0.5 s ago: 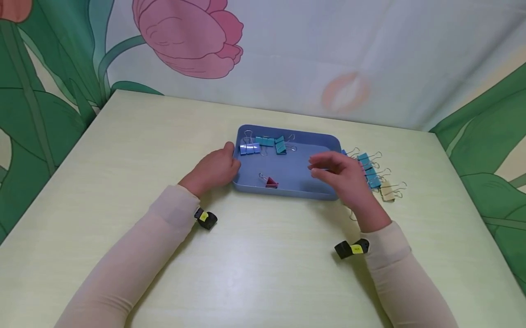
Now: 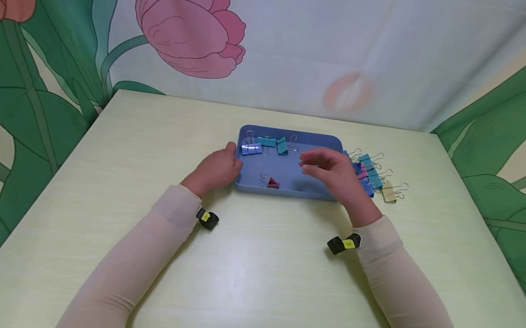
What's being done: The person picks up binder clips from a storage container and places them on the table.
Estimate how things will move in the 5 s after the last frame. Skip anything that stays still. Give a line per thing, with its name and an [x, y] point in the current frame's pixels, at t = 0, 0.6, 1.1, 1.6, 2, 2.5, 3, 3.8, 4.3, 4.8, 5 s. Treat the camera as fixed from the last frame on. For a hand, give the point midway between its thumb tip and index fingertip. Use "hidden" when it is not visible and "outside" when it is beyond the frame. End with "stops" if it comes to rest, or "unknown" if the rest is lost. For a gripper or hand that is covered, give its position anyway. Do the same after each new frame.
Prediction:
pink binder clip: [273, 183] [273, 183] [273, 183] [273, 183] [273, 183] hidden hidden [280, 171] [295, 170] [312, 171] [320, 172]
right hand: [292, 162] [280, 162] [265, 165] [256, 166] [250, 169] [251, 174] [254, 175] [271, 161] [288, 162] [305, 163] [312, 165]

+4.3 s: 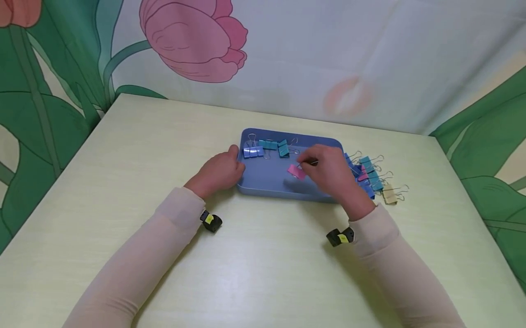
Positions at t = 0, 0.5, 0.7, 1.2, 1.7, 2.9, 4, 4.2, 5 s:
pink binder clip: [297, 172] [313, 173] [322, 174] [340, 179] [357, 187] [380, 204] [377, 205] stops
right hand: [289, 164] [306, 166] [313, 168] [332, 174] [348, 183] [367, 202] [364, 207] [364, 207] [360, 189]

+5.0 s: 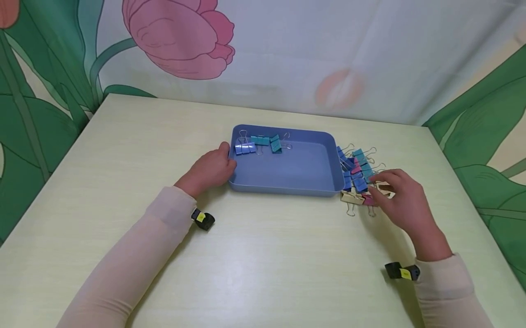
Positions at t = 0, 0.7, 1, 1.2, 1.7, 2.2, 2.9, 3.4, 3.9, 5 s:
right hand: [352, 183] [348, 166] [341, 163] [338, 160] [329, 154] [318, 146] [308, 138] [303, 134] [298, 130] [279, 131]

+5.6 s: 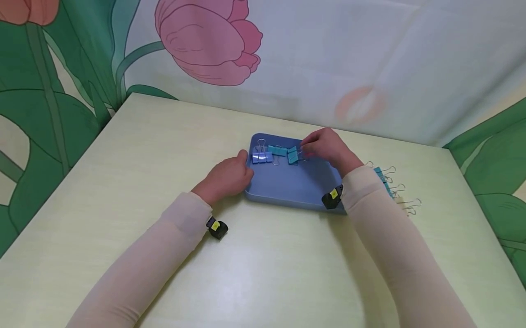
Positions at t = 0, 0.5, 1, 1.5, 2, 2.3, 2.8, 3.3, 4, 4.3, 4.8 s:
teal binder clip: [293, 155] [296, 157] [301, 158] [314, 159] [335, 162] [349, 162] [370, 163] [387, 164] [403, 167] [407, 168] [411, 172]
right hand: [291, 149] [294, 150] [300, 150] [313, 149] [333, 152] [346, 154] [367, 155] [383, 157] [398, 162] [403, 163] [406, 167]

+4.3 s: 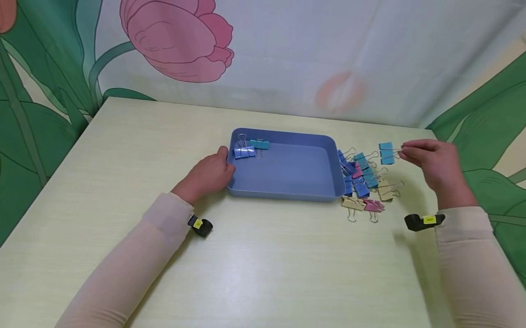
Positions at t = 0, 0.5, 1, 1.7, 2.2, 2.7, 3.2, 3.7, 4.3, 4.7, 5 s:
teal binder clip: [386, 153] [391, 156] [388, 163] [380, 172] stops
right hand: [382, 148] [386, 152] [382, 156] [373, 163] [374, 163] [372, 163] [373, 162] [385, 155] [386, 146] [378, 142] [370, 141]

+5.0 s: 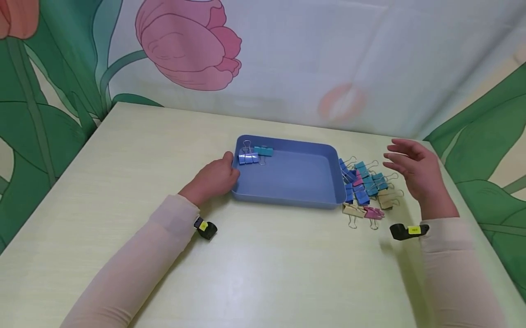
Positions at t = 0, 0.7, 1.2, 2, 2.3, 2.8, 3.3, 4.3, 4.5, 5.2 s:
right hand: [370, 149] [355, 148] [342, 148] [316, 140] [306, 137] [293, 135] [282, 133] [262, 139] [259, 145] [256, 150]

